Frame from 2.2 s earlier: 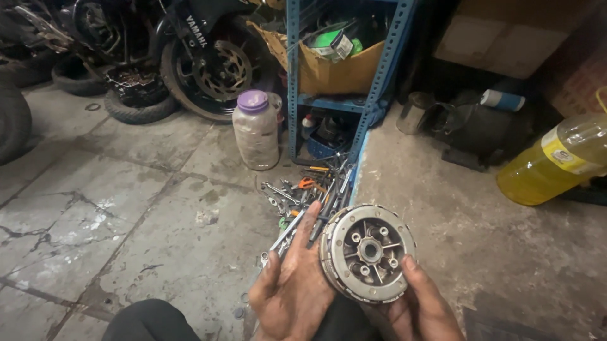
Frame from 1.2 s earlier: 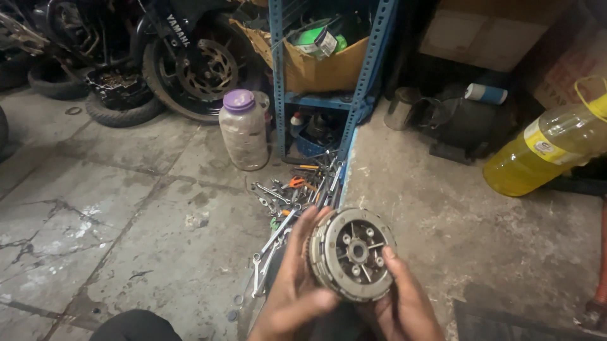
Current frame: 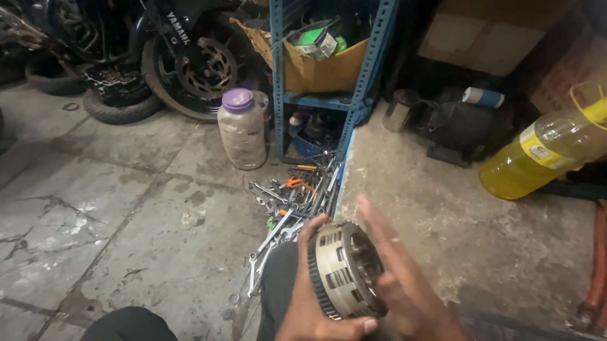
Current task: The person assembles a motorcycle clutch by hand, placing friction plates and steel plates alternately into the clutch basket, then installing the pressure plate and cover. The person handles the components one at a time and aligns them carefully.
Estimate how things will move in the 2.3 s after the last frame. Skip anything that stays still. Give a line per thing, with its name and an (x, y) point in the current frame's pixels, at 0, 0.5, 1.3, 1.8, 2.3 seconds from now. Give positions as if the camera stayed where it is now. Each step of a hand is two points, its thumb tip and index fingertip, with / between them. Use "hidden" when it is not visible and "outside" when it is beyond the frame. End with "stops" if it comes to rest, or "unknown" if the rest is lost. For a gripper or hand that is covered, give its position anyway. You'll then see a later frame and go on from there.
round metal motorcycle clutch assembly: (345, 270) (341, 273) (351, 276) (352, 278) (371, 270)
left hand: (366, 318)/(320, 217) (367, 320)/(326, 219) (369, 319)/(337, 220) (376, 327)/(337, 219) (379, 300)/(367, 240)
right hand: (398, 279)/(375, 206) (361, 264)/(349, 217) (374, 254)/(352, 222) (367, 263)/(351, 229) (417, 251)/(371, 231)

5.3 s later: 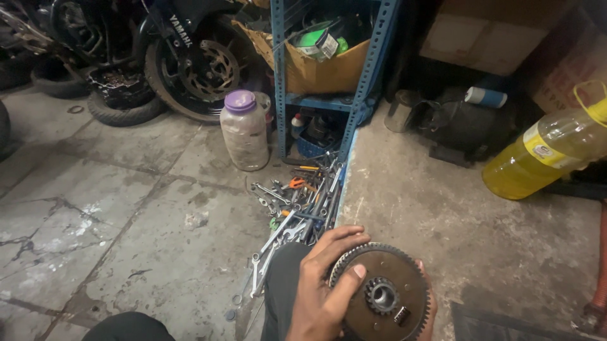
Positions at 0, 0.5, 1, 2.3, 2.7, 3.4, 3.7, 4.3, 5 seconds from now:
round metal motorcycle clutch assembly: (381, 294) (380, 293) (379, 300) (383, 304) (375, 303) (374, 283) (373, 282) (368, 285) (365, 282)
left hand: (357, 272)/(364, 242) (356, 274)/(362, 242) (353, 291)/(363, 248) (349, 306)/(369, 250) (347, 297)/(363, 252) (364, 284)/(356, 238) (412, 331)/(378, 241) (400, 315)/(370, 240) (397, 317)/(339, 228)

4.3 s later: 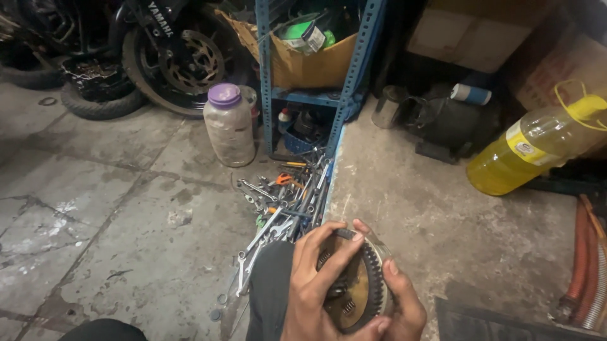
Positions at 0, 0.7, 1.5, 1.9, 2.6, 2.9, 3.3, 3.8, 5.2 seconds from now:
round metal motorcycle clutch assembly: (355, 282) (352, 280) (357, 282) (359, 279) (358, 281) (360, 281) (354, 279) (348, 279) (325, 270)
left hand: (387, 313)/(357, 237) (384, 315)/(326, 226) (369, 316)/(326, 235) (390, 315)/(326, 229) (378, 312)/(327, 230) (360, 316)/(330, 235) (360, 305)/(318, 230) (364, 311)/(305, 230) (269, 263)/(308, 228)
right hand: (396, 259)/(360, 227) (392, 257)/(361, 225) (389, 264)/(370, 237) (401, 256)/(366, 228) (402, 257)/(370, 230) (398, 258)/(365, 230) (387, 254)/(364, 226) (372, 257)/(359, 225) (339, 272)/(342, 250)

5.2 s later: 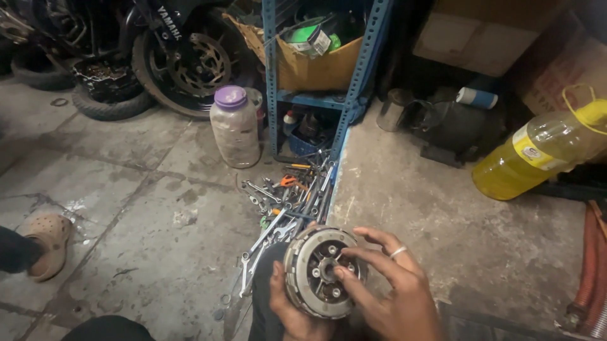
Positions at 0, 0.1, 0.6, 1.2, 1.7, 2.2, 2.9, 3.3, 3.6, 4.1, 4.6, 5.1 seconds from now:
round metal motorcycle clutch assembly: (327, 272) (331, 275) (331, 276) (334, 286) (316, 283) (316, 281) (314, 282) (314, 282) (314, 284) (317, 292) (319, 294) (321, 298)
left hand: (272, 263)/(311, 230) (278, 265)/(316, 231) (283, 266)/(319, 233) (300, 259)/(333, 254) (293, 261)/(297, 252) (309, 284)/(299, 251) (299, 277)/(285, 258) (300, 278)/(287, 259) (298, 282)/(290, 264) (302, 297)/(293, 267) (302, 301)/(297, 267) (303, 308)/(299, 268)
right hand: (341, 275)/(345, 253) (338, 273)/(344, 250) (340, 262)/(349, 251) (344, 270)/(353, 271) (323, 271)/(333, 271) (338, 261)/(330, 263) (337, 274)/(327, 268) (336, 276)/(326, 272) (336, 281)/(328, 273) (344, 291)/(340, 274) (344, 296)/(345, 276) (346, 304)/(351, 279)

